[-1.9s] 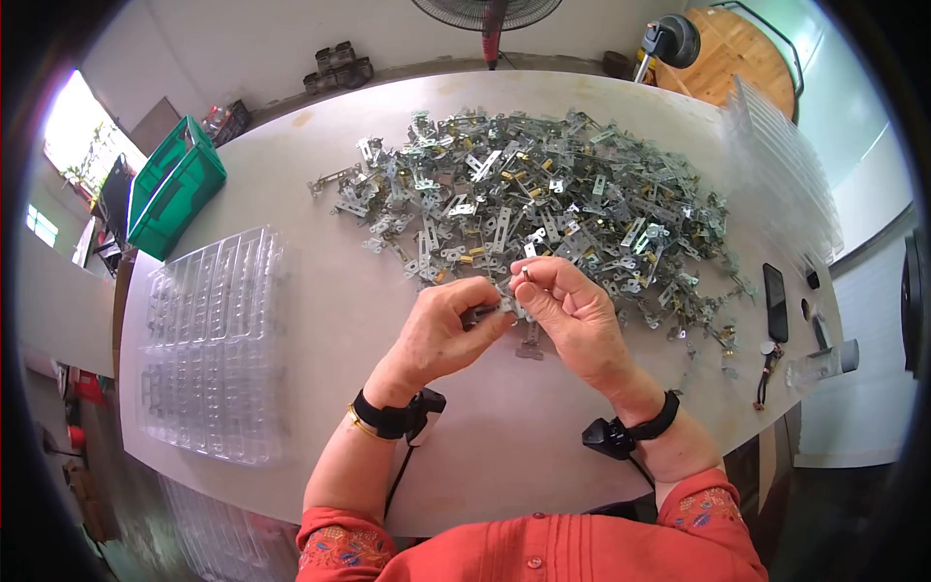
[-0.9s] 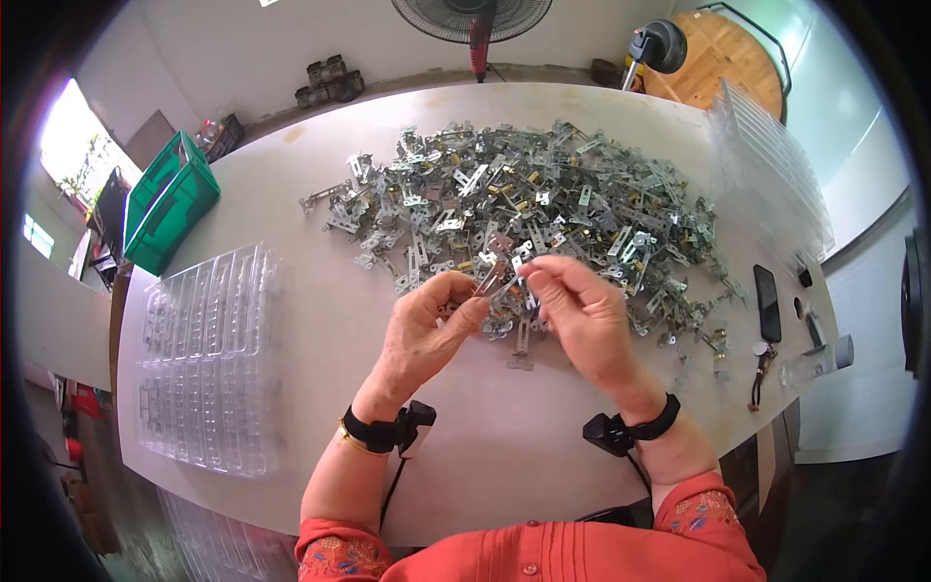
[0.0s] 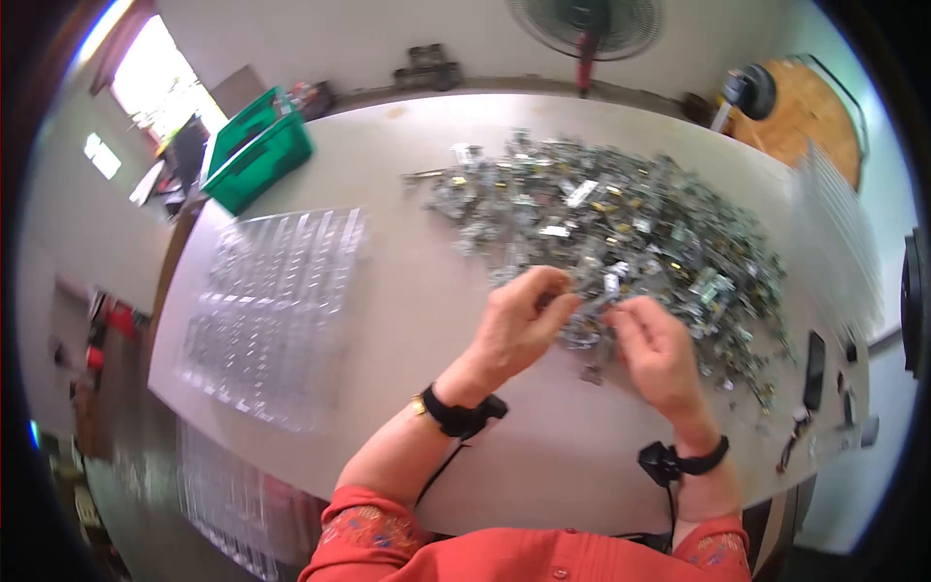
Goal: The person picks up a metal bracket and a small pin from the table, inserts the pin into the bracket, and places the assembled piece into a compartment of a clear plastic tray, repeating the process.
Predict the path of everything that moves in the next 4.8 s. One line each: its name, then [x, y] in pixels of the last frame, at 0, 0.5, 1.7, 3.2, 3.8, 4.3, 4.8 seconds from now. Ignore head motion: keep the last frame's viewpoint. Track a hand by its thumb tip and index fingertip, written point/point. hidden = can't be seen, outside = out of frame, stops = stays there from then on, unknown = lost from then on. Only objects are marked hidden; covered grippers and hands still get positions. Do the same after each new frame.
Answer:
small metal pin: [611, 306] [644, 285] [499, 432] [507, 442] [518, 459] stops
slotted metal bracket: [579, 298] [611, 318] [286, 222] hidden hidden hidden hidden
left hand: [575, 302]/[568, 284] [599, 335]/[599, 315] [279, 254]/[275, 246] [256, 280]/[253, 281] [560, 218]/[565, 216] [423, 166]/[415, 158] [424, 183]/[418, 189]
right hand: [618, 317]/[613, 319] [647, 295]/[630, 292] [511, 434]/[509, 441] [519, 444]/[512, 450] [534, 461]/[527, 463] [535, 455]/[526, 459] [533, 454]/[524, 460]

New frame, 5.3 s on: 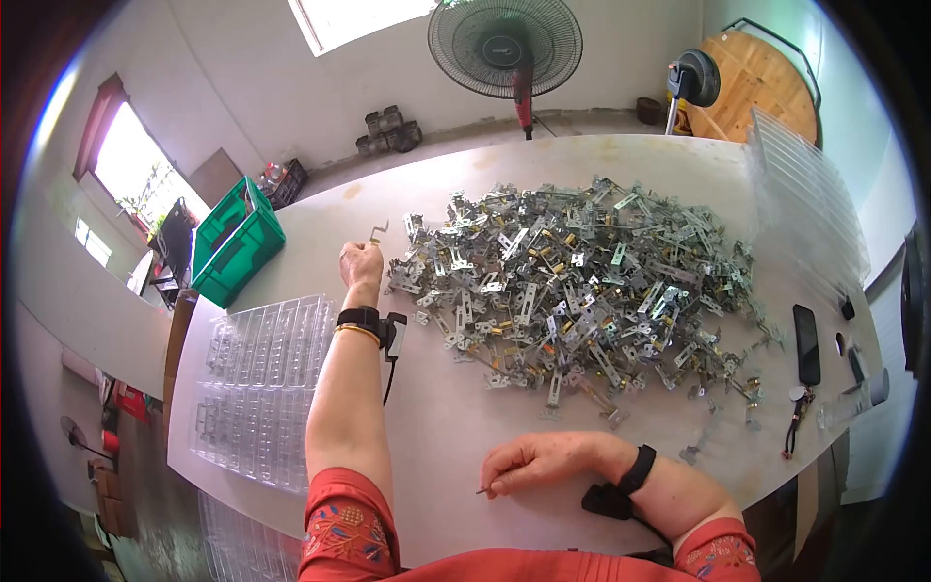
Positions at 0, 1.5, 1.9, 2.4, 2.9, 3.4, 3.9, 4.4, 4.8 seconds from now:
small metal pin: [482, 492] hidden hidden [514, 388] [524, 370] [524, 373] [525, 378] [535, 361] [527, 368]
slotted metal bracket: [374, 240] [513, 315] [482, 356] [482, 382] [484, 384] [493, 380] [509, 382] [479, 385] [481, 384]
left hand: [372, 244]/[367, 251] [501, 305]/[518, 301] [465, 342]/[489, 326] [484, 353]/[501, 365] [488, 357]/[501, 369] [499, 367]/[507, 378] [518, 382]/[518, 391] [484, 356]/[498, 370] [483, 356]/[498, 368]
right hand: [497, 490]/[490, 496] [467, 552]/[460, 561] [472, 548]/[466, 555] [520, 401]/[509, 413] [531, 382]/[527, 393] [533, 387]/[539, 394] [533, 386]/[535, 386] [550, 364]/[548, 371] [537, 378]/[536, 381]

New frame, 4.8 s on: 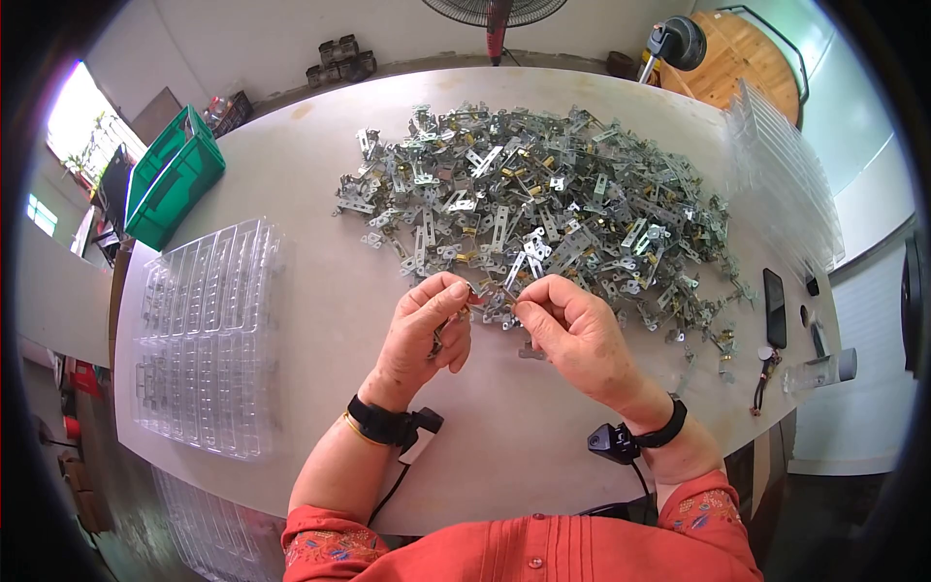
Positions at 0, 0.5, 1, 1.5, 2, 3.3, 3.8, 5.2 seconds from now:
small metal pin: [511, 297] [512, 299] [524, 312] [525, 286] [527, 283] [461, 383] [504, 294] [523, 281]
slotted metal bracket: [452, 316] [455, 319] [509, 316] [499, 323] [504, 312] [465, 306] [471, 320] [469, 311]
left hand: [457, 282]/[474, 297] [459, 286]/[469, 302] [501, 322]/[494, 322] [513, 332]/[501, 320] [488, 307]/[493, 306] [452, 280]/[468, 271] [471, 287]/[487, 287] [477, 294]/[490, 295]
right hand: [523, 309]/[520, 313] [525, 310]/[524, 314] [536, 304]/[520, 298] [538, 288]/[530, 286] [535, 290]/[528, 294] [483, 380]/[477, 369] [520, 309]/[516, 317] [534, 286]/[530, 292]

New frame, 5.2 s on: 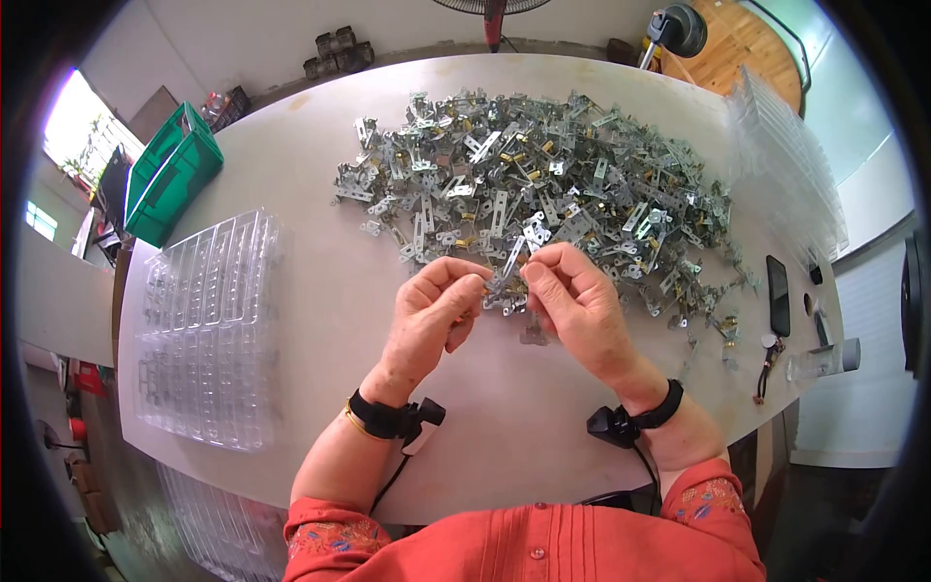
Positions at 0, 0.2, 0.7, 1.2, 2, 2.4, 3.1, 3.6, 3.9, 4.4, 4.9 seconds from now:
small metal pin: [522, 265] [504, 276] [504, 282] [505, 284] [505, 287] [525, 267] [526, 265] [515, 289] [515, 286] [456, 367] [459, 373]
slotted metal bracket: [468, 297] [453, 299] [461, 300] [497, 293] [485, 305] [505, 302] [506, 272] [499, 280] [496, 274] [386, 228] [347, 238]
left hand: [476, 279]/[489, 280] [453, 266]/[470, 265] [461, 270]/[477, 272] [489, 289]/[480, 290] [503, 306]/[485, 298] [496, 299]/[491, 287] [495, 293]/[492, 273] [501, 298]/[492, 275] [496, 293]/[486, 268] [389, 233]/[387, 225] [346, 227]/[358, 228]
right hand: [533, 271]/[529, 276] [516, 286]/[513, 291] [515, 291]/[511, 293] [524, 287]/[508, 285] [518, 289]/[511, 292] [537, 267]/[529, 274] [542, 275]/[545, 271] [529, 294]/[533, 289] [529, 290]/[530, 294] [469, 369]/[467, 372] [473, 372]/[472, 377]

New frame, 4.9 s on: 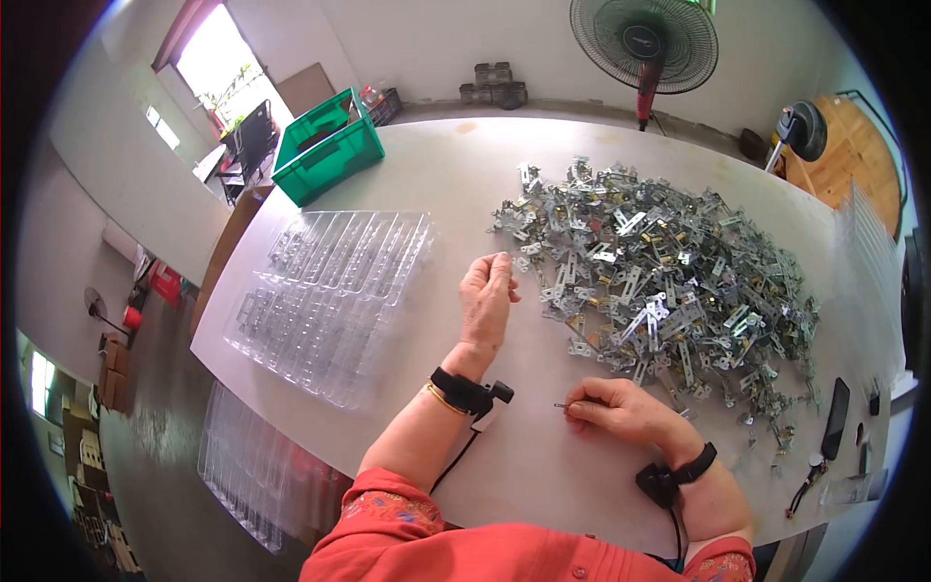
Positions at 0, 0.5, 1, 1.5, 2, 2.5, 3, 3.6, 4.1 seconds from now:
slotted metal bracket: [502, 265] [479, 264] [486, 267] [479, 249] [326, 205] [283, 237] [294, 236] [292, 233] hidden
left hand: [505, 255]/[513, 260] [480, 264]/[478, 282] [491, 268]/[470, 267] [479, 257]/[466, 258] [326, 217]/[316, 226] [283, 245]/[278, 247] [296, 249]/[289, 252] [293, 251]/[284, 252] [458, 177]/[446, 174]

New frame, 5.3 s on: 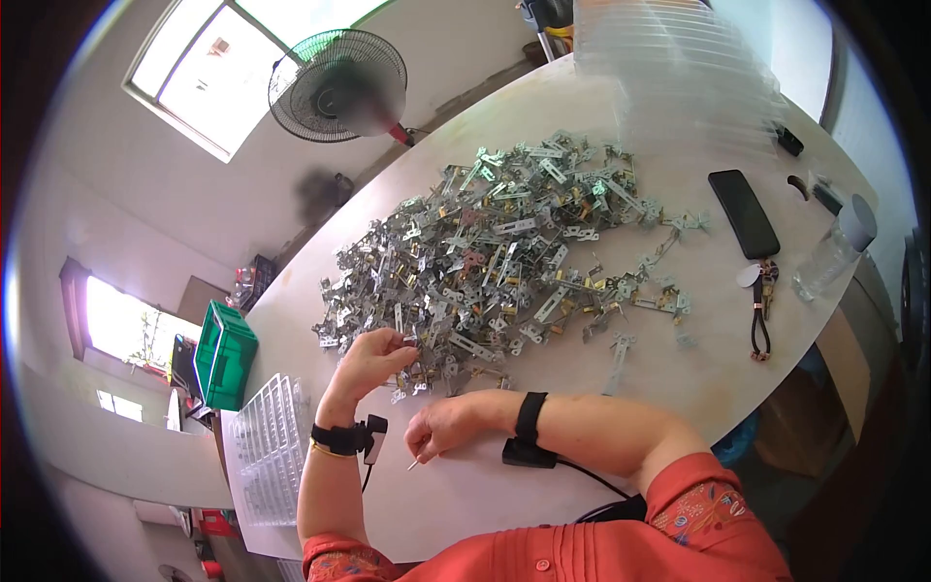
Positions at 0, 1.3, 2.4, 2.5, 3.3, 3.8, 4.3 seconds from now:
small metal pin: [413, 464] [409, 465] [381, 404] [383, 403] [389, 404] [387, 408] [386, 395]
slotted metal bracket: [412, 346] [358, 385] [372, 408] [372, 410] stops
left hand: [414, 353]/[403, 353] [340, 374]/[350, 372] [364, 395]/[378, 399] [366, 396]/[379, 400] [377, 402]/[384, 405] [391, 411]/[394, 412] [379, 408]/[390, 410]
right hand: [424, 464]/[425, 459] [418, 459]/[421, 458] [388, 411]/[392, 415] [389, 408]/[393, 412] [395, 408]/[399, 408] [389, 412]/[393, 404] [388, 401]/[393, 400]

